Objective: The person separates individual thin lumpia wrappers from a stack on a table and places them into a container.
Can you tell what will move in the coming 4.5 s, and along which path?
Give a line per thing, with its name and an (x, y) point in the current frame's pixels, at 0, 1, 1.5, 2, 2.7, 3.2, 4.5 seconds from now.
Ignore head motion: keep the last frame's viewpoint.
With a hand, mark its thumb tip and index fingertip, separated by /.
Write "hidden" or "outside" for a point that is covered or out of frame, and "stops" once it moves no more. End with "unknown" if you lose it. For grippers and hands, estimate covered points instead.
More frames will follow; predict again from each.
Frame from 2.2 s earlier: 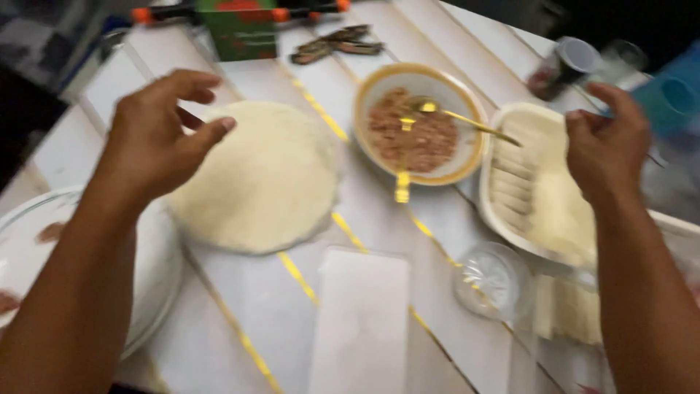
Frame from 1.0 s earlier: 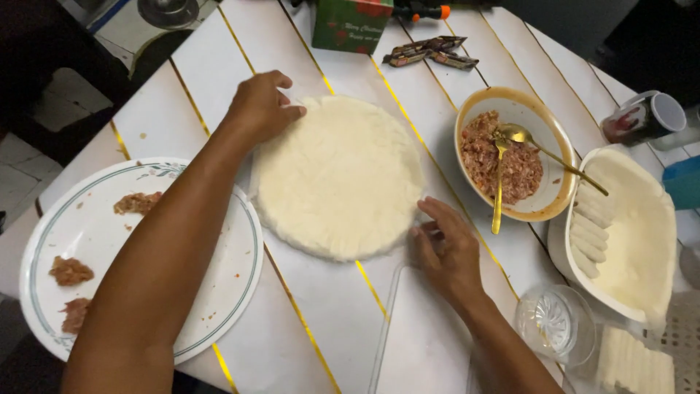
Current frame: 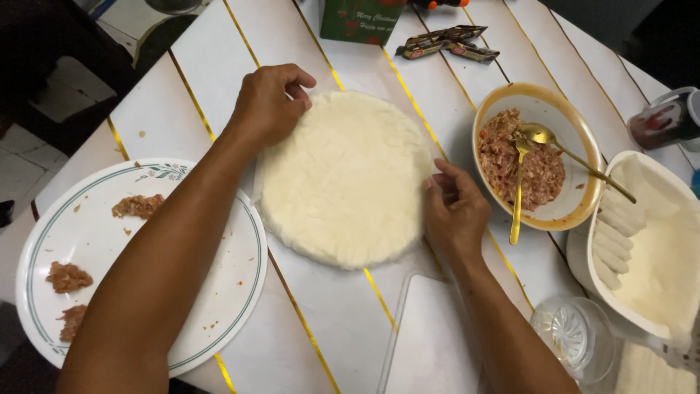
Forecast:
thin translucent lumpia wrapper: (355, 178) (366, 178) (380, 176) (395, 177) (392, 162) (391, 177) (402, 217)
left hand: (303, 102)/(312, 88) (322, 116)/(330, 102) (353, 183)/(365, 164) (369, 201)/(382, 181) (410, 231)/(421, 186) (369, 224)/(378, 198) (428, 200)/(433, 157)

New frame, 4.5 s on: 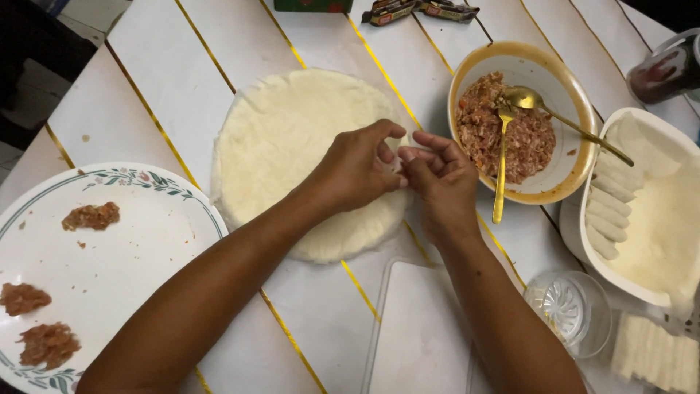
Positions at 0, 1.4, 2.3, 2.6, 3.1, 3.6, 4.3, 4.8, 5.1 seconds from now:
thin translucent lumpia wrapper: (377, 202) (382, 166) (377, 158) (357, 143) (345, 141) (336, 141) (346, 134) (346, 130) (356, 130)
left hand: (397, 184)/(401, 136) (360, 163)/(367, 135) (349, 156)/(358, 115) (299, 93)/(300, 61) (300, 94)/(301, 72) (282, 77)/(284, 48) (322, 81)/(330, 71) (318, 79)/(328, 55) (321, 92)/(337, 62)
right hand: (408, 154)/(418, 134) (390, 195)/(398, 175) (381, 109)/(396, 84) (386, 102)/(384, 90) (369, 88)/(385, 93) (368, 109)/(374, 62) (376, 109)/(383, 63) (365, 89)/(367, 75) (358, 99)/(362, 79)

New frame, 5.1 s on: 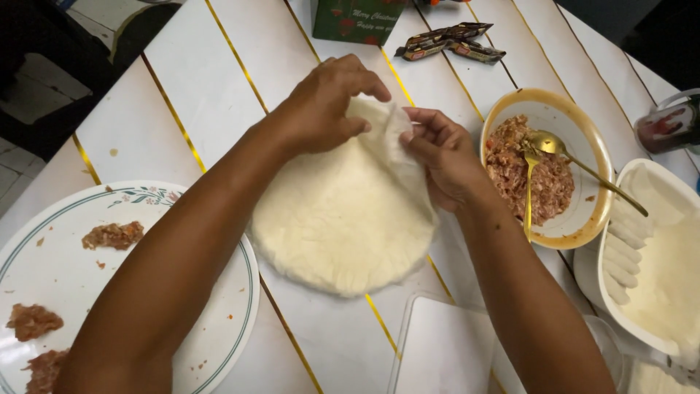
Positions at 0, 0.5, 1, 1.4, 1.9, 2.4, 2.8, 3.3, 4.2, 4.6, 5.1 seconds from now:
thin translucent lumpia wrapper: (396, 166) (400, 180) (391, 177) (397, 176) (392, 170) (374, 173) (359, 160) (347, 154) (345, 141) (363, 156) (369, 153)
left hand: (364, 127)/(385, 100) (385, 153)/(382, 118) (367, 149)/(373, 118) (363, 148)/(369, 117) (369, 148)/(369, 117) (366, 128)/(364, 90) (319, 83)/(317, 54) (299, 102)/(306, 77) (297, 118)/(311, 92) (336, 167)/(367, 150) (346, 156)/(349, 159)
right hand: (400, 137)/(405, 117) (398, 139)/(402, 115) (393, 151)/(398, 115) (405, 152)/(411, 109) (423, 128)/(414, 105) (364, 153)/(373, 128) (368, 144)/(366, 139) (357, 136)/(356, 125) (364, 111)/(358, 104) (368, 114)/(363, 109) (370, 117)/(362, 110)

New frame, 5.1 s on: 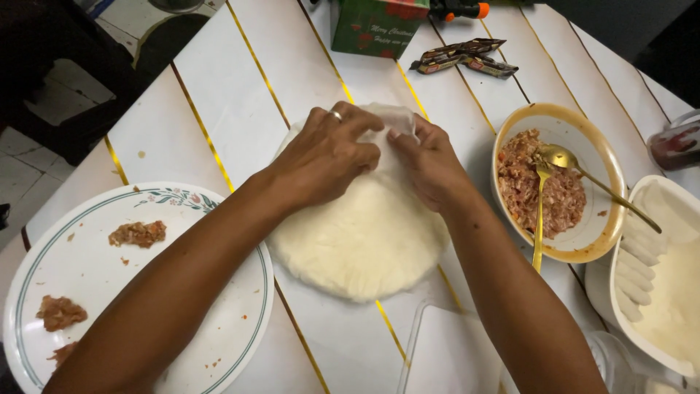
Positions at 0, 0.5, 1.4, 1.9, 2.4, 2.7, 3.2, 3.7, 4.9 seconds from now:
thin translucent lumpia wrapper: (383, 164) (379, 167) (374, 168) (366, 177) (338, 168) (333, 163) (339, 169) (345, 176) (344, 178)
left hand: (361, 166)/(363, 169) (349, 168)/(369, 152) (348, 166)/(351, 169) (350, 167)/(353, 170) (324, 131)/(340, 98) (323, 164)/(349, 123) (318, 163)/(321, 155) (314, 175)/(320, 170) (337, 145)/(328, 151)
right hand: (386, 129)/(378, 122) (384, 136)/(377, 130) (392, 135)/(390, 117) (374, 126)/(365, 131) (344, 152)/(344, 126) (349, 171)/(343, 139) (362, 166)/(366, 135) (376, 184)/(363, 154) (389, 214)/(376, 168)

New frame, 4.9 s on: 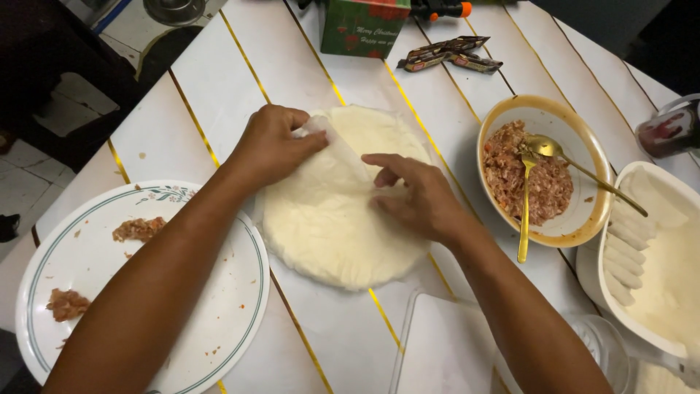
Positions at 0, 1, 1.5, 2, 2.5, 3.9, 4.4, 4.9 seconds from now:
thin translucent lumpia wrapper: (334, 170) (337, 175) (335, 179) (340, 178) (336, 181) (354, 224) (388, 276) (429, 287)
left hand: (325, 139)/(318, 145) (346, 143)/(336, 138) (346, 153)/(342, 152) (350, 141)/(347, 142) (343, 127)/(341, 127) (336, 132)/(336, 129) (341, 130)/(329, 129) (344, 133)/(330, 125)
right hand: (378, 203)/(364, 159) (371, 206)/(366, 168) (366, 208)/(360, 193) (363, 211)/(356, 195) (364, 201)/(363, 204) (392, 234)/(380, 233) (444, 280)/(425, 279) (504, 267)/(484, 249)

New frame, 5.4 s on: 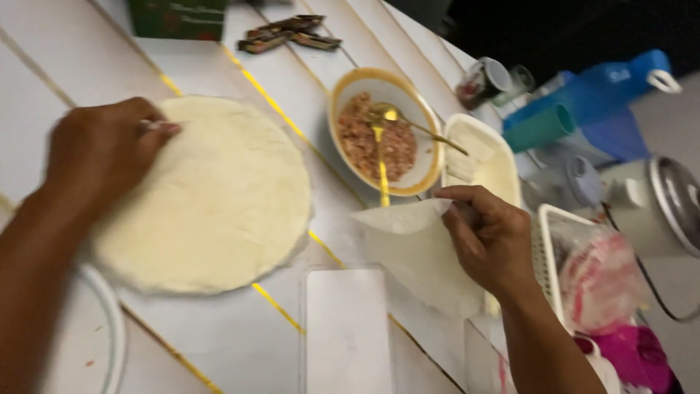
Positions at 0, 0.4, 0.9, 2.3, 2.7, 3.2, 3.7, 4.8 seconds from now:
thin translucent lumpia wrapper: (421, 252) (490, 262) (533, 292) (435, 379) outside outside outside outside
right hand: (449, 207)/(438, 198) (506, 209)/(504, 216) (537, 234)/(531, 239) (459, 317)/(452, 315) (450, 364)/(443, 354) (401, 358)/(399, 354) (385, 353)/(390, 329) outside

